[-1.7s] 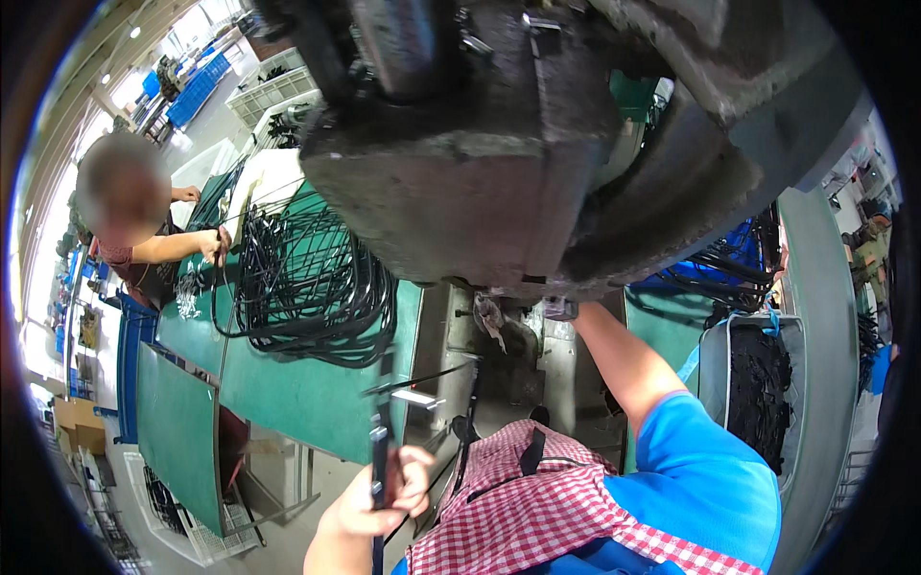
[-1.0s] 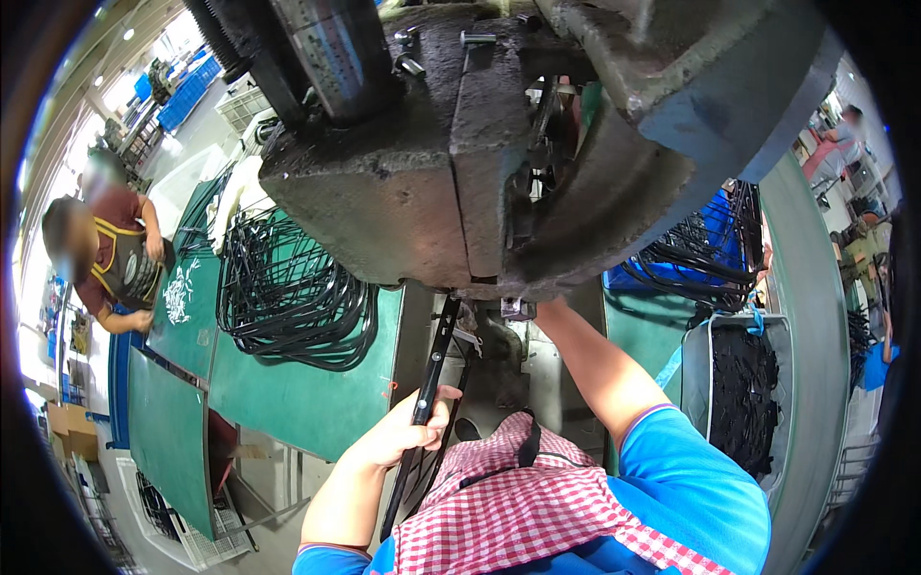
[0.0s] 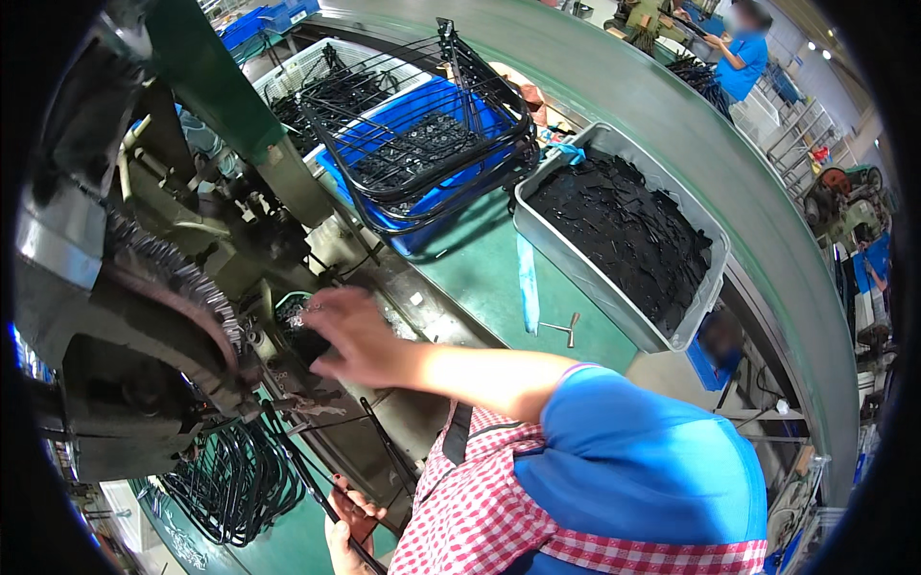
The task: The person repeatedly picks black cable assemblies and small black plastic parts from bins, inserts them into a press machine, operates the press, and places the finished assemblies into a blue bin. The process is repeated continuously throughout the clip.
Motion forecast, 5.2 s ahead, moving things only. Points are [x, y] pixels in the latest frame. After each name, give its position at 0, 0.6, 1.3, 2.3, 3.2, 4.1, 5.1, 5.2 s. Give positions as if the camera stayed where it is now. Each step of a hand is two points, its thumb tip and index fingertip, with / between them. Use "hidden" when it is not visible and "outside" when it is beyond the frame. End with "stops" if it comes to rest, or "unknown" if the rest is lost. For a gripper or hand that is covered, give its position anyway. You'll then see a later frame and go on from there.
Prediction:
black U-shaped metal frame: [319, 489] [313, 497] [319, 485] [323, 480] [329, 474] [328, 477] [453, 545] [455, 479]
flat black plate: hidden hidden [609, 252] [434, 536] [285, 382] [282, 397] outside outside
left hand: [337, 521]/[344, 481] [321, 523]/[330, 498] [335, 508]/[342, 480] [329, 509]/[345, 470] [342, 496]/[346, 459] [340, 501]/[347, 463] outside [373, 527]/[341, 502]
right hand: [326, 365]/[313, 316] [558, 216]/[576, 198] [620, 244]/[626, 244] [424, 519]/[421, 521] [261, 360]/[261, 350] [336, 353]/[337, 359] [559, 322]/[478, 377] [620, 377]/[505, 389]

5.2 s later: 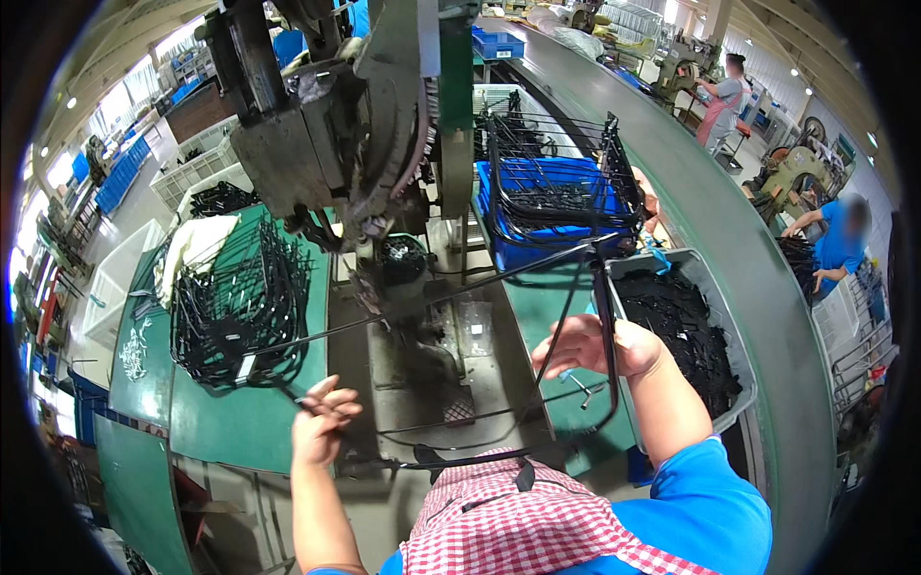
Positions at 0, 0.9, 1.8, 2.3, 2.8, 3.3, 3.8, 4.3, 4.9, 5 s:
black U-shaped metal frame: [453, 402] [342, 369] [343, 363] [337, 364] [328, 363] [363, 374] [371, 387] [364, 390] [354, 400] [352, 396]
flat black plate: hidden hidden hidden hidden hidden hidden hidden hidden [627, 313] [569, 316]
left hand: [339, 424]/[331, 389] [336, 434]/[359, 393] [325, 420]/[345, 379] [322, 419]/[343, 381] [321, 417]/[335, 376] [362, 412]/[352, 368] [366, 410]/[357, 366] [363, 412]/[351, 370] [359, 418]/[353, 372] [356, 416]/[356, 371]
right hand: [628, 349]/[544, 330] [338, 341]/[337, 349] [419, 260]/[425, 252] [379, 267]/[379, 263] [366, 296]/[371, 262] [645, 348]/[668, 340] [650, 361]/[653, 350] [645, 362]/[664, 350] [633, 311]/[629, 311] [577, 308]/[577, 298]

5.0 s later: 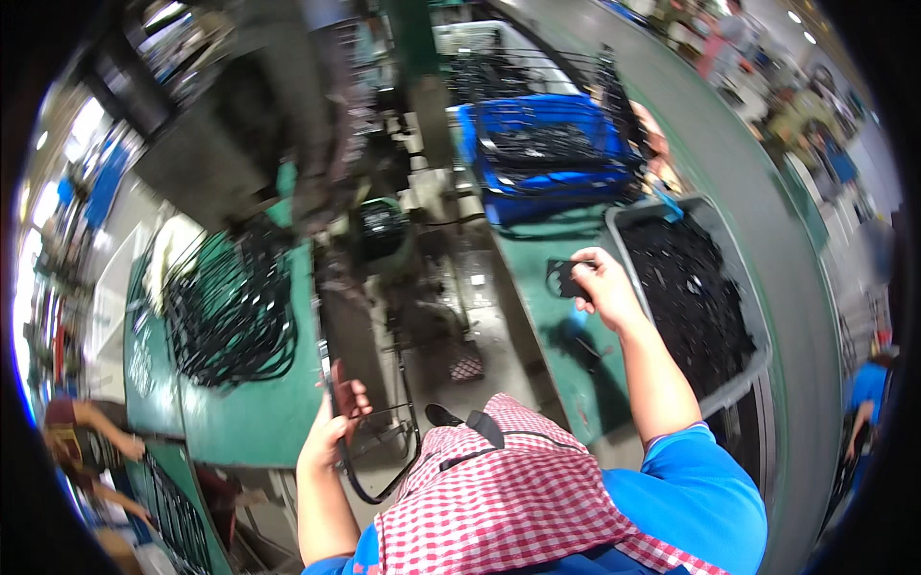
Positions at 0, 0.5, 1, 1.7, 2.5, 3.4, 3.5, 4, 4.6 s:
black U-shaped metal frame: [338, 395] [293, 366] [281, 362] [280, 356] [259, 392] [324, 424] [299, 361] hidden [634, 73]
flat black plate: hidden hidden hidden hidden [700, 243] [697, 11] outside hidden outside
flat black plate: [567, 279] [334, 262] [347, 258] [347, 265] [89, 160] [263, 56] outside hidden [769, 63]
left hand: [342, 421]/[341, 364] [311, 424]/[337, 376] [308, 411]/[336, 375] [304, 415]/[330, 378] [156, 406]/[201, 377] [185, 413]/[255, 331] [203, 424]/[293, 297] [669, 450]/[761, 140] [475, 114]/[471, 102]
right hand: [575, 270]/[575, 257] [338, 231]/[343, 235] [349, 234]/[349, 207] [346, 236]/[356, 230] [629, 316]/[614, 287] [661, 328]/[661, 307] [657, 340]/[680, 315] [569, 426]/[620, 382] [728, 195]/[723, 179]

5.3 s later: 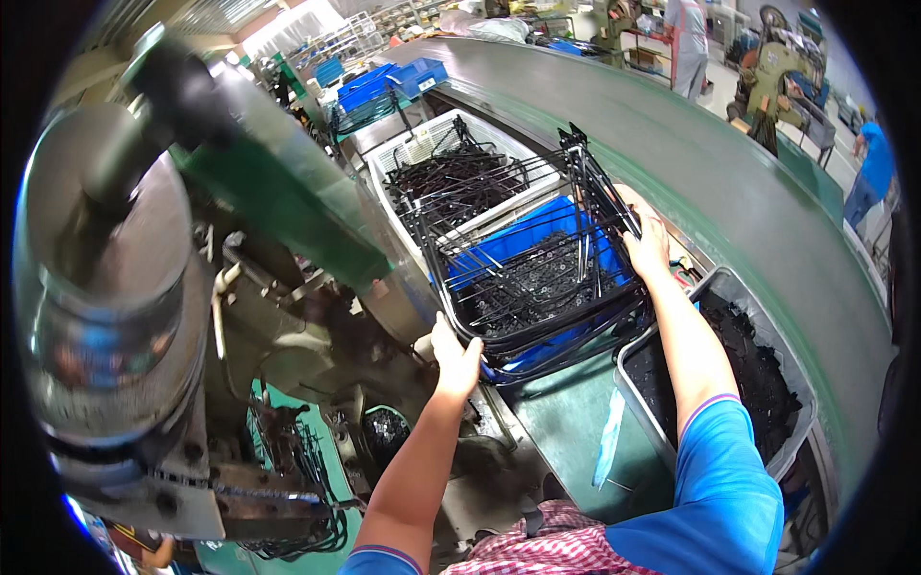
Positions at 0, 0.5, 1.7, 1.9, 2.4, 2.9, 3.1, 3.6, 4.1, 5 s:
black U-shaped metal frame: [535, 266] hidden hidden hidden [517, 322] stops
black U-shaped metal frame: hidden hidden outside outside outside [365, 571] [374, 567] [361, 572] stops
left hand: [478, 343]/[440, 313] [374, 534]/[376, 514] outside outside outside/[389, 571] outside/[387, 557] outside/[395, 555] outside/[381, 554] stops
right hand: [626, 236]/[643, 209] [460, 540]/[458, 536] [358, 511]/[337, 487] [417, 522]/[403, 513] [390, 427]/[379, 412] [391, 445]/[389, 432] [359, 481]/[355, 470] [399, 485]/[388, 453] [671, 413]/[682, 394] [527, 413]/[527, 417]

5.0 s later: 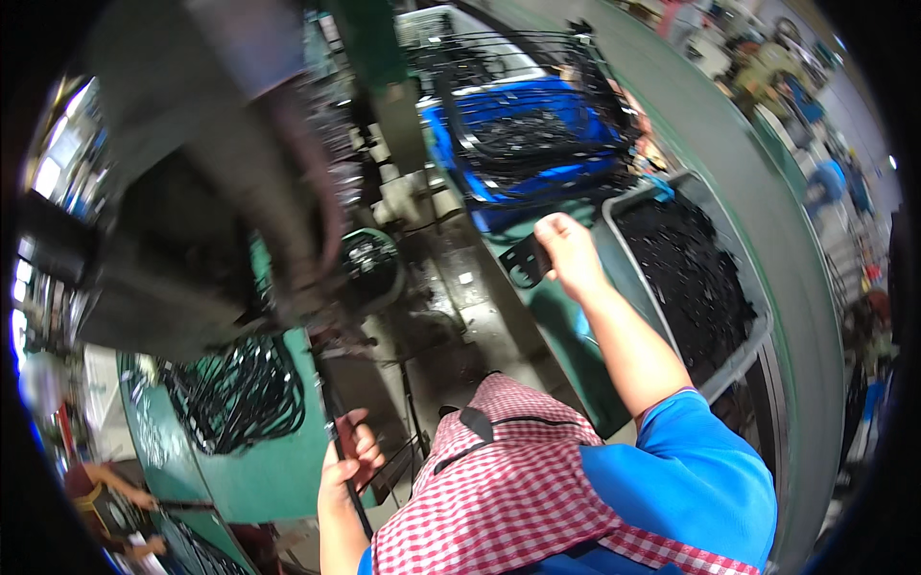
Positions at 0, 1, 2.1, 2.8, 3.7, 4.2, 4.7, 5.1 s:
black U-shaped metal frame: [343, 438] [340, 417] [343, 420] [405, 475] [398, 442] [336, 427] stops
flat black plate: [525, 260] [422, 393] [344, 314] [251, 535] hidden hidden hidden hidden
left hand: [357, 467]/[363, 413] [350, 459]/[365, 407] [353, 458]/[363, 407] outside/[375, 567] [436, 475]/[397, 419] [354, 479]/[362, 437] [355, 470]/[367, 439] [353, 470]/[366, 438]
right hand: [537, 227]/[533, 235] [422, 386]/[425, 386] [342, 292]/[352, 289] [509, 303]/[468, 338] [355, 407]/[357, 396] [315, 390]/[316, 379] [383, 293]/[385, 303] [389, 242]/[385, 231]

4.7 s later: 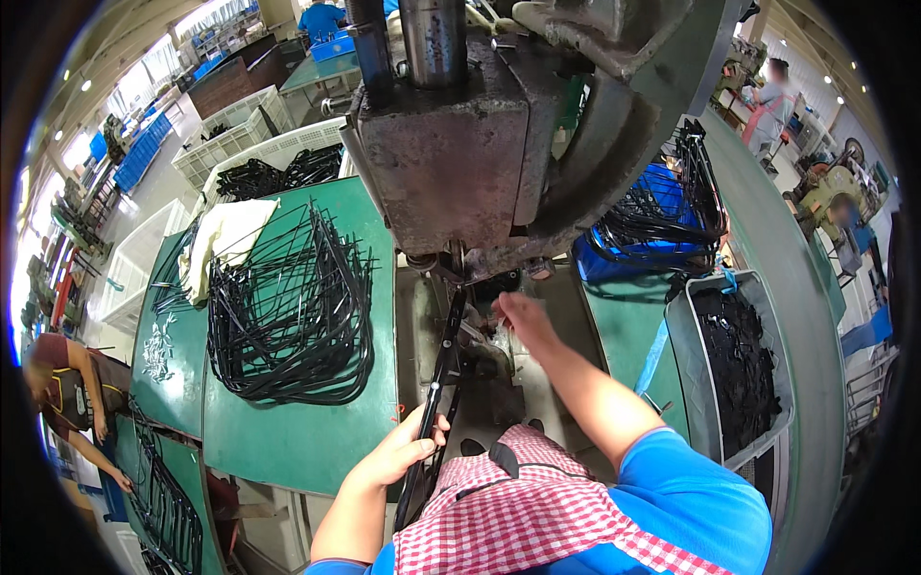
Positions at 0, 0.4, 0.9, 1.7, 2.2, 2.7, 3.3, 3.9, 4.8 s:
black U-shaped metal frame: [435, 395] [431, 400] [432, 396] [418, 407] [479, 432] [455, 424] [436, 400] [435, 402] [453, 439]
flat black plate: hidden hidden hidden hidden hidden [594, 335] [459, 303] [467, 299] [513, 346]
left hand: [437, 445]/[448, 423] [432, 446]/[444, 422] [427, 445]/[438, 412] [422, 440]/[424, 399] [459, 431]/[460, 396] [470, 439]/[458, 398] [434, 449]/[446, 425] [436, 437]/[448, 404] [430, 500]/[453, 444]
right hand: [499, 298]/[492, 310] [500, 261]/[497, 252] [482, 271]/[484, 259] [648, 327]/[662, 307] [701, 366]/[710, 367] [608, 345]/[603, 316] [469, 268]/[473, 279] [476, 277]/[480, 280] [557, 325]/[546, 338]

